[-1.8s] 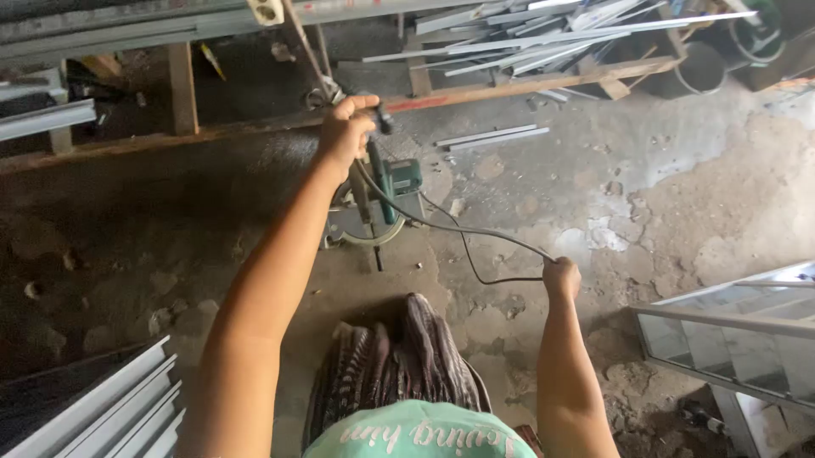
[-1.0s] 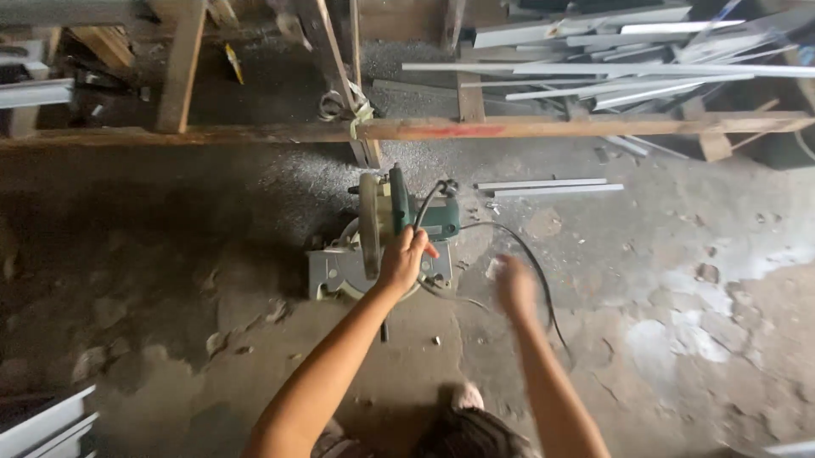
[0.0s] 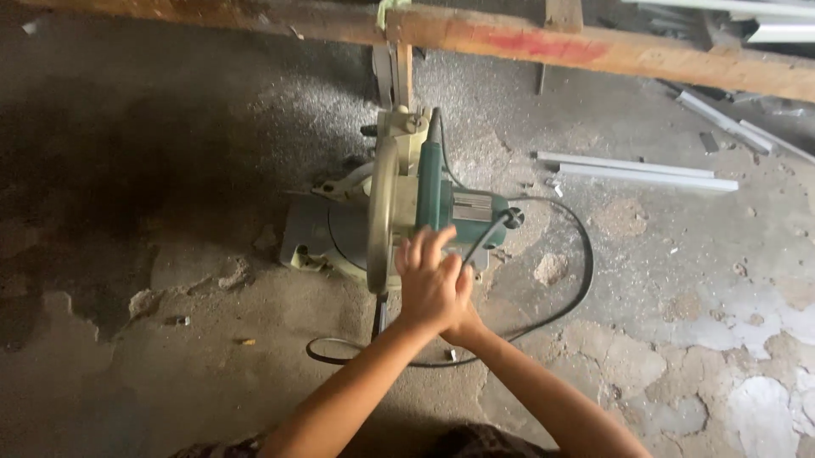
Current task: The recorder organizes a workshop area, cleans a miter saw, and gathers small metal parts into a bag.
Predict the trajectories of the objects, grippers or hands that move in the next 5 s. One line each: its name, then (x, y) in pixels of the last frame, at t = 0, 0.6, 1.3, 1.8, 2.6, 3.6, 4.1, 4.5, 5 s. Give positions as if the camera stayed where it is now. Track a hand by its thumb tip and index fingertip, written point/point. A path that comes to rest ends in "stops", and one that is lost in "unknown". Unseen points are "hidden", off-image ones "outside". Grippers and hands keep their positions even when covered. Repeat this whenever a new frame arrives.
green and cream miter saw: (407, 216) (429, 231) (439, 129) (409, 112) (404, 172) (396, 185) (395, 201) (404, 195) (405, 219)
black power cord with plug: (573, 303) (580, 309) (595, 254) (593, 242) (592, 241) (583, 224) (580, 236) (580, 275) (518, 353)
left hand: (469, 267)/(452, 271) (451, 252)/(440, 260) (459, 268)/(455, 250) (451, 257)/(455, 250) (444, 257)/(443, 259) (443, 250)/(441, 253) (437, 253)/(449, 254) (459, 257)/(472, 231) (490, 385)/(485, 373)
right hand: (424, 301)/(428, 274) (423, 341)/(427, 312) (416, 143)/(435, 128) (396, 130)/(416, 103) (443, 115)/(456, 109) (432, 140)/(442, 125) (418, 132)/(429, 133) (474, 164)/(478, 152) (524, 320)/(521, 318)

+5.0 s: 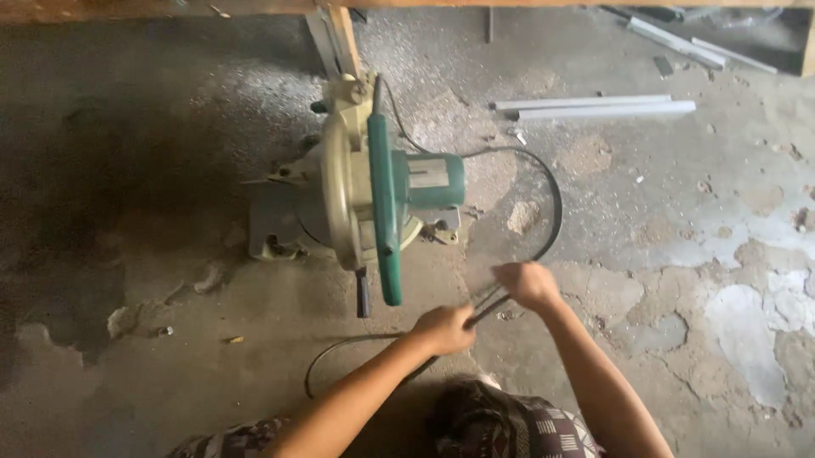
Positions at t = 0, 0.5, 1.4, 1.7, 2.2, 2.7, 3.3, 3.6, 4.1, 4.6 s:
black power cord with plug: (497, 303) (520, 273) (479, 243) (503, 263) (519, 315) (487, 301) (379, 280) (373, 333) (339, 341) (312, 268)
left hand: (472, 337)/(467, 327) (476, 322)/(476, 320) (482, 258)/(455, 241) (497, 289)/(486, 295) (457, 352)/(457, 348) (428, 295)/(426, 294) (331, 298)/(330, 303) (346, 353)/(342, 353) (311, 343)/(303, 365) (285, 275)/(294, 290)
right hand: (498, 271)/(497, 270) (502, 278)/(517, 294) (459, 298)/(454, 288) (481, 308)/(470, 299) (505, 203)/(494, 197) (429, 308)/(432, 317) (370, 332)/(369, 325) (370, 336)/(368, 334) (387, 339)/(405, 340) (352, 272)/(334, 271)

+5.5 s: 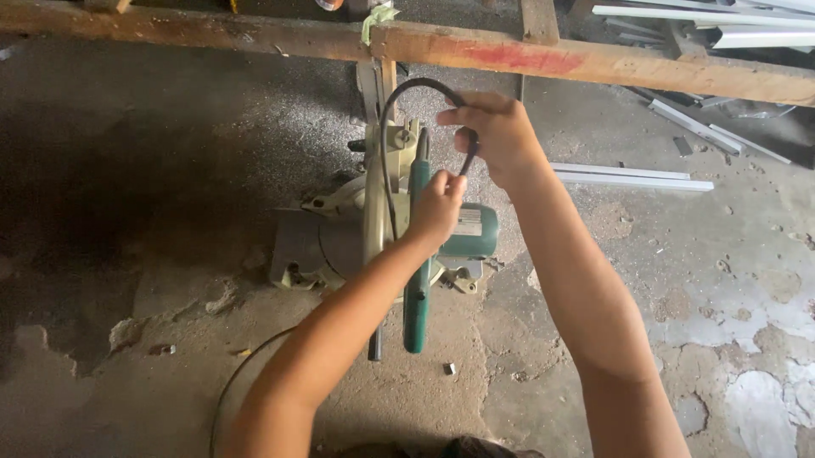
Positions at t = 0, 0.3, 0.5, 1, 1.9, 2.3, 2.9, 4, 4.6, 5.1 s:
black power cord with plug: (420, 83) (479, 174) (458, 186) (492, 274) (438, 370) (382, 353) (381, 235) (466, 183) (409, 360) (487, 426)
left hand: (463, 178)/(460, 185) (458, 233)/(451, 238) (417, 270)/(424, 261) (453, 326)/(454, 289) (395, 407)/(386, 410) (336, 354)/(329, 357) (349, 190)/(354, 203) (416, 127)/(401, 136) (432, 186)/(433, 173) (430, 364)/(437, 344)
right hand: (459, 113)/(448, 100) (507, 93)/(497, 90) (484, 96)/(478, 94) (482, 209)/(476, 206) (439, 309)/(435, 280) (396, 363)/(383, 348) (345, 358)/(357, 295) (504, 258)/(498, 241) (417, 364)/(407, 353) (428, 378)/(429, 381)

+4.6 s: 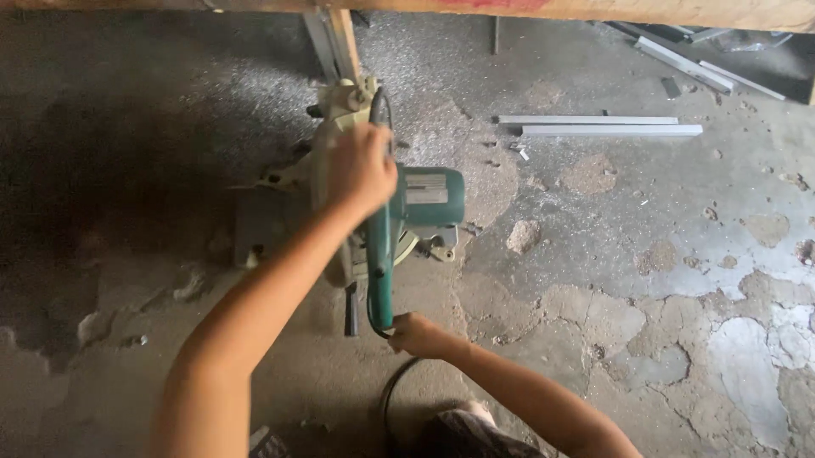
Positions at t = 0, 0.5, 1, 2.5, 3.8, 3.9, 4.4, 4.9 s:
black power cord with plug: (386, 337) (459, 387) (410, 163) (422, 141) (360, 223) (365, 219) (370, 227) (376, 219)
left hand: (387, 153)/(387, 139) (394, 345)/(401, 324) (317, 153)/(326, 164) (342, 123)/(332, 122) (356, 168)/(363, 157) (356, 154)/(358, 140) (355, 143)/(352, 138) (358, 136)/(354, 129)
right hand: (395, 341)/(384, 330) (389, 362)/(391, 365) (467, 269)/(472, 268) (462, 228)/(458, 216) (372, 105)/(336, 127) (365, 108)/(362, 113) (372, 182)/(397, 154) (366, 188)/(399, 160)

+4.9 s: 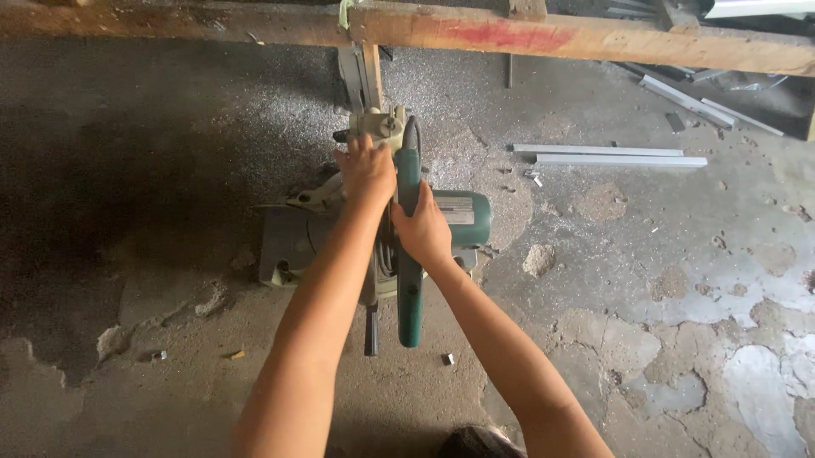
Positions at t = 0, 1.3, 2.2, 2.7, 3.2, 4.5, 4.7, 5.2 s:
green and cream miter saw: (388, 229) (387, 216) (296, 345) outside outside outside stops
small aluminum offcut: (157, 355) hidden hidden hidden hidden (187, 359) (237, 329) hidden
left hand: (387, 153)/(382, 147) (392, 249)/(356, 224) (291, 365)/(256, 376) outside outside (205, 390)/(199, 372) (240, 351)/(233, 330) (356, 449)/(358, 430)
right hand: (395, 203)/(427, 177) (398, 213)/(418, 218) (298, 333)/(304, 334) outside outside (223, 352)/(207, 347) (253, 314)/(248, 309) (445, 335)/(445, 337)

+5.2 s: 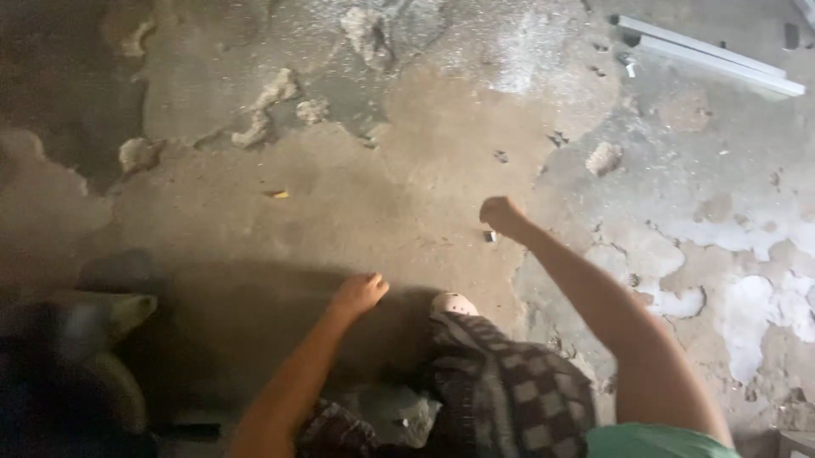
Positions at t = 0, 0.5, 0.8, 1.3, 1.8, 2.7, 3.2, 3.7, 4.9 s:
small aluminum offcut: (490, 237) (489, 228) (475, 211) (475, 185) (365, 163) (345, 161) (373, 185) (460, 171) (517, 53)
small aluminum offcut: hidden hidden hidden hidden hidden (342, 160) (369, 184) (456, 168) (510, 49)
small aluminum offcut: (369, 142) (369, 142) (369, 142) (369, 142) (368, 140) (365, 135) (389, 167) (459, 175) (515, 59)
small aluminum offcut: (500, 156) (500, 156) (500, 156) (500, 156) (500, 156) (500, 156) (500, 156) (500, 170) (517, 47)
left hand: (379, 305)/(383, 289) (370, 307)/(374, 307) (393, 314)/(387, 300) (396, 252)/(397, 260) (341, 146)/(361, 141) (334, 146)/(340, 145) (361, 163)/(372, 163) (454, 152)/(464, 155) (526, 27)/(528, 38)
right hand: (482, 218)/(481, 220) (483, 234)/(483, 228) (478, 206)/(473, 201) (471, 170)/(468, 169) (371, 153)/(361, 144) (363, 137)/(356, 120) (390, 168)/(387, 146) (494, 178)/(492, 168) (550, 124)/(550, 120)

